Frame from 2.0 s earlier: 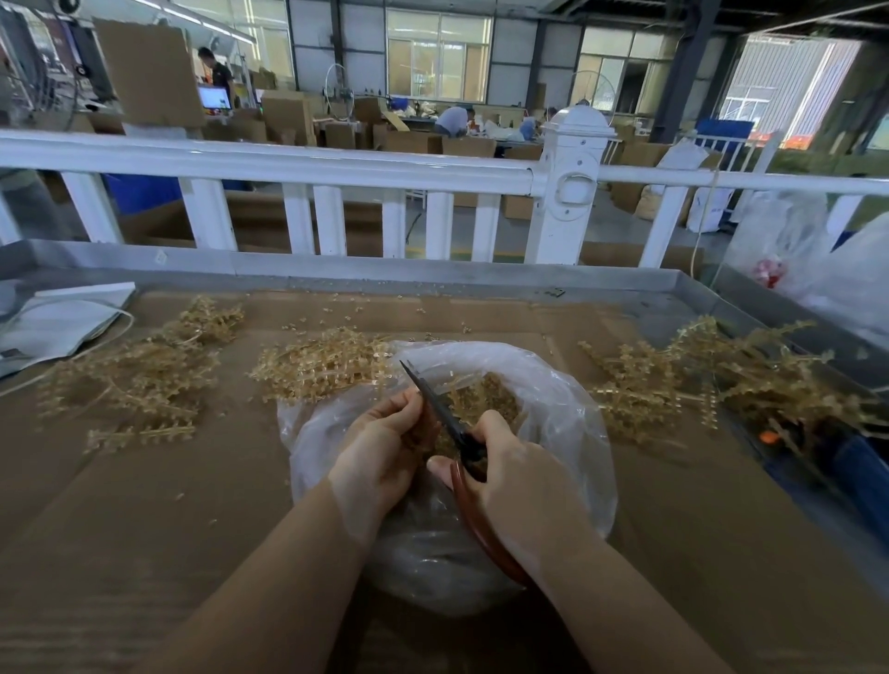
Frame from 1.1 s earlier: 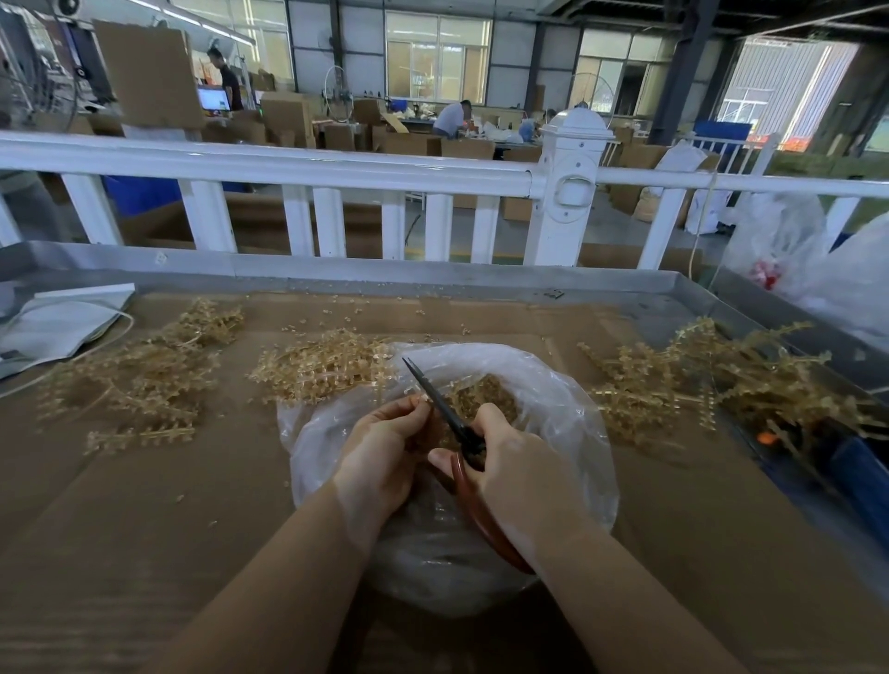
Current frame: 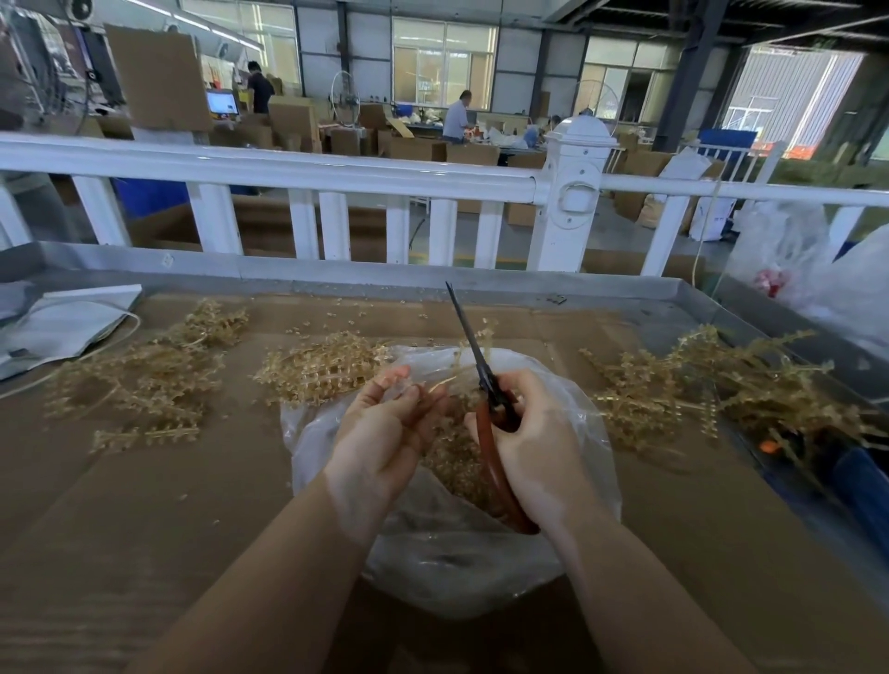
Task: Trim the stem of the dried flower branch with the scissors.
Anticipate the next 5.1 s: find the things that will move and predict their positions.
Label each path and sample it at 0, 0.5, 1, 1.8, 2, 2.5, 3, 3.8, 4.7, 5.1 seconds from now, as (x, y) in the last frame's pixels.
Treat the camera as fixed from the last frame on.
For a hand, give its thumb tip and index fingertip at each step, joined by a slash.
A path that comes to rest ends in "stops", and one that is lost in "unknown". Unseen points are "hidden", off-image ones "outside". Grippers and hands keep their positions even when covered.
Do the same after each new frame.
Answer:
red-handled scissors: (495, 400) (489, 423) (486, 428) (486, 430) (486, 431) (510, 407) (507, 384) (524, 360) (492, 412) (488, 434)
golden dried flower branch: (447, 381) (418, 411) (423, 410) (425, 411) (425, 411) (436, 375) (449, 377) (463, 408) (429, 394) (405, 377)
left hand: (420, 391)/(413, 368) (391, 410)/(391, 394) (418, 417)/(409, 408) (417, 416)/(407, 408) (420, 418)/(408, 410) (417, 412)/(396, 399) (454, 407)/(441, 388) (393, 329)/(453, 393) (433, 401)/(427, 390) (427, 394)/(408, 377)
right hand: (466, 409)/(475, 386) (451, 430)/(478, 410) (452, 445)/(483, 409) (457, 447)/(482, 413) (456, 447)/(481, 413) (492, 418)/(497, 393) (476, 409)/(491, 377) (502, 381)/(507, 355) (457, 422)/(475, 414) (450, 446)/(474, 441)

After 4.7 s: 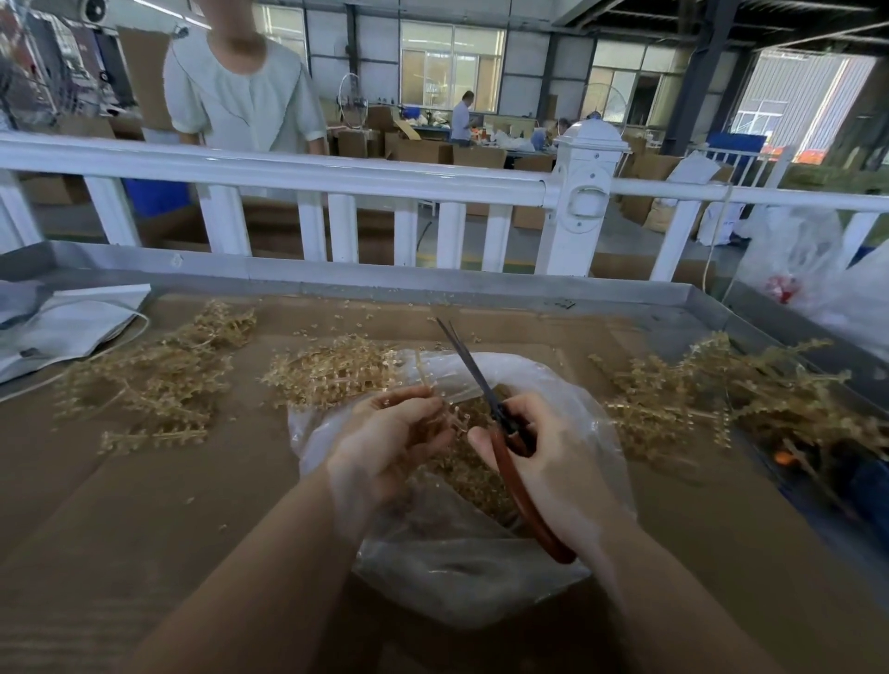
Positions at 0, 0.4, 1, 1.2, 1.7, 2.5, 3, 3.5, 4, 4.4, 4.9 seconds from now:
red-handled scissors: (503, 420) (499, 442) (500, 448) (497, 449) (499, 457) (503, 456) (505, 463) (502, 463) (497, 461) (489, 452) (488, 447)
golden dried flower branch: (439, 400) (414, 383) (405, 375) (410, 372) (418, 378) (421, 377) (423, 384) (425, 390) (432, 398) (435, 411) (441, 420)
left hand: (442, 407)/(436, 396) (436, 400)/(418, 382) (426, 393)/(408, 368) (430, 400)/(414, 375) (437, 395)/(419, 381) (433, 398)/(426, 379) (436, 403)/(428, 389) (439, 405)/(428, 392) (438, 391)/(438, 392) (444, 405)/(448, 397) (450, 411)/(450, 405)
right hand: (467, 429)/(486, 422) (460, 454)/(484, 449) (456, 469)/(485, 450) (455, 466)/(486, 455) (459, 470)/(491, 465) (459, 476)/(496, 461) (461, 477)/(498, 468) (460, 470)/(495, 465) (457, 470)/(494, 469) (451, 460)/(490, 469) (449, 446)/(485, 455)

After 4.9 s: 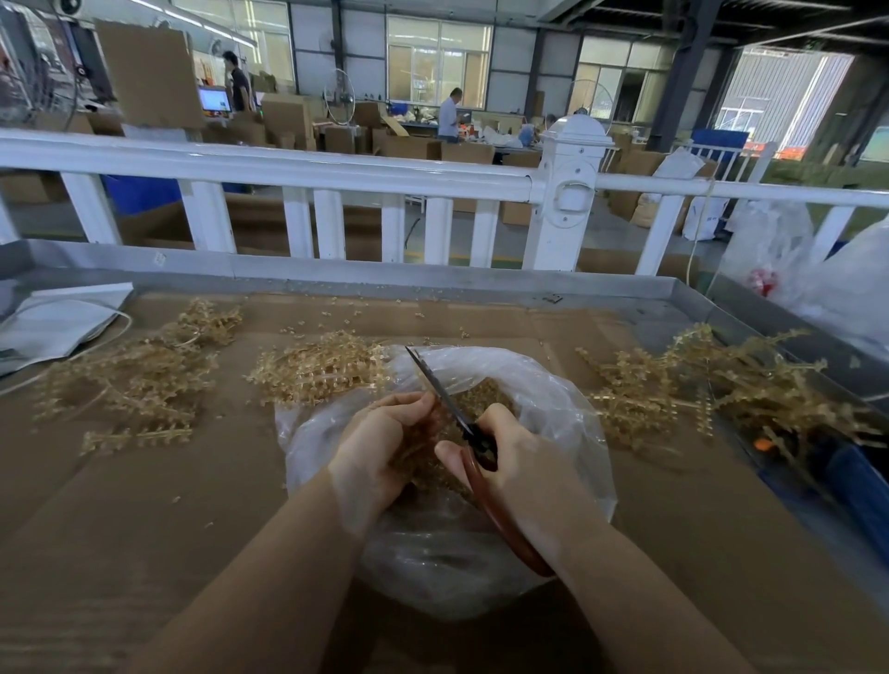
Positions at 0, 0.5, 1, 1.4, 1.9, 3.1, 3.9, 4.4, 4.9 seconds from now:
red-handled scissors: (475, 439) (472, 435) (473, 431) (493, 407) (506, 401) (505, 415) (490, 445) (478, 456) (470, 449)
golden dried flower branch: (429, 414) (429, 418) (429, 421) (430, 415) (444, 416) (431, 404) (392, 359) (371, 349) (383, 358)
left hand: (438, 405)/(437, 399) (440, 409)/(440, 405) (438, 410)/(442, 406) (440, 385)/(458, 399) (413, 365)/(455, 401) (434, 412)/(422, 402) (386, 370)/(371, 363) (367, 355)/(351, 350) (383, 368)/(368, 360)
right hand: (436, 439)/(472, 447) (435, 431)/(468, 437) (434, 430)/(467, 433) (463, 417)/(482, 400) (479, 408)/(492, 387) (488, 422)/(492, 400) (447, 458)/(473, 446) (436, 465)/(461, 461) (435, 453)/(457, 460)

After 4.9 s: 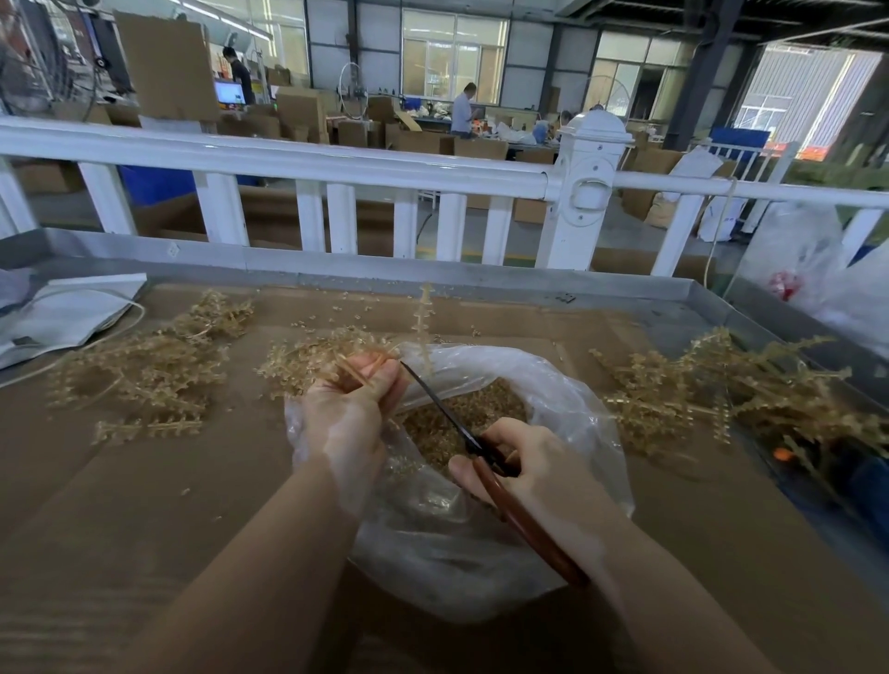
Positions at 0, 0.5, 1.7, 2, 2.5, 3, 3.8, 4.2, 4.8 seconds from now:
red-handled scissors: (482, 450) (490, 463) (499, 452) (499, 461) (489, 459) (489, 461) (486, 468) (490, 463) (507, 455)
golden dried flower branch: (394, 354) (381, 356) (407, 365) (403, 362) (412, 372) (407, 372) (415, 382) (419, 382) (416, 374)
left hand: (395, 364)/(380, 356) (376, 363)/(361, 364) (412, 391)/(389, 368) (399, 389)/(373, 373) (410, 395)/(388, 384) (422, 397)/(402, 387) (414, 407)/(394, 382) (421, 413)/(408, 394) (401, 377)/(402, 389)
right hand: (447, 453)/(468, 460) (453, 470)/(478, 473) (461, 453)/(486, 463) (457, 466)/(481, 464) (450, 465)/(478, 470) (451, 466)/(475, 471) (446, 475)/(471, 476) (451, 467)/(480, 471) (467, 469)/(493, 469)

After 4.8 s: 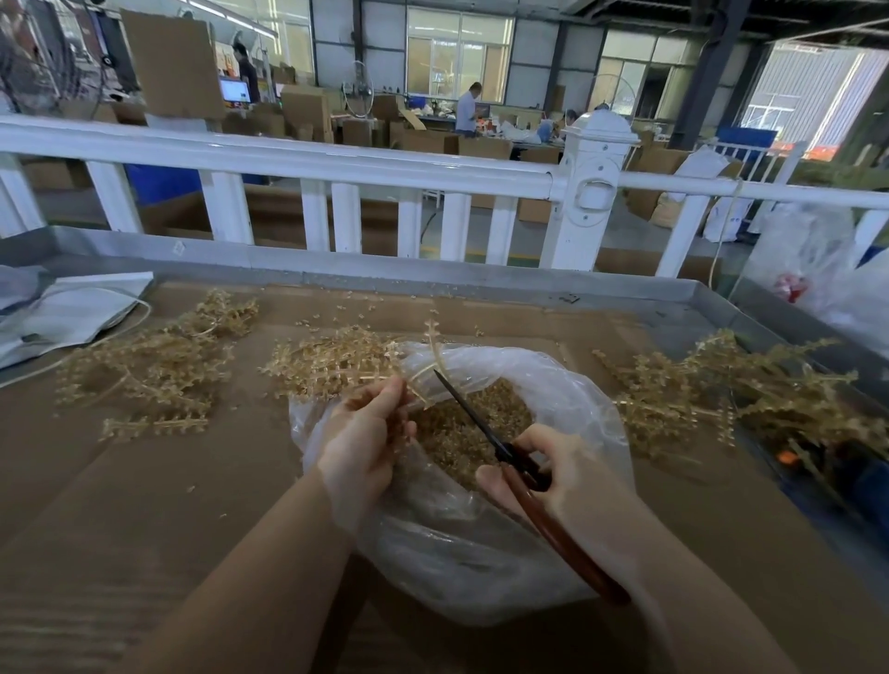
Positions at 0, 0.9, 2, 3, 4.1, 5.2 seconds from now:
red-handled scissors: (510, 456) (495, 468) (506, 474) (499, 459) (492, 455) (485, 449)
golden dried flower branch: (420, 374) (413, 383) (423, 387) (437, 407) (433, 412) (445, 408)
left hand: (404, 378)/(405, 389) (401, 383)/(402, 390) (396, 383)/(394, 388) (420, 397)/(416, 401) (432, 404)/(431, 408) (432, 408)/(430, 408)
right hand: (470, 470)/(496, 469) (458, 488)/(488, 478) (464, 496)/(500, 481) (459, 472)/(491, 471) (454, 462)/(485, 467) (449, 450)/(474, 460)

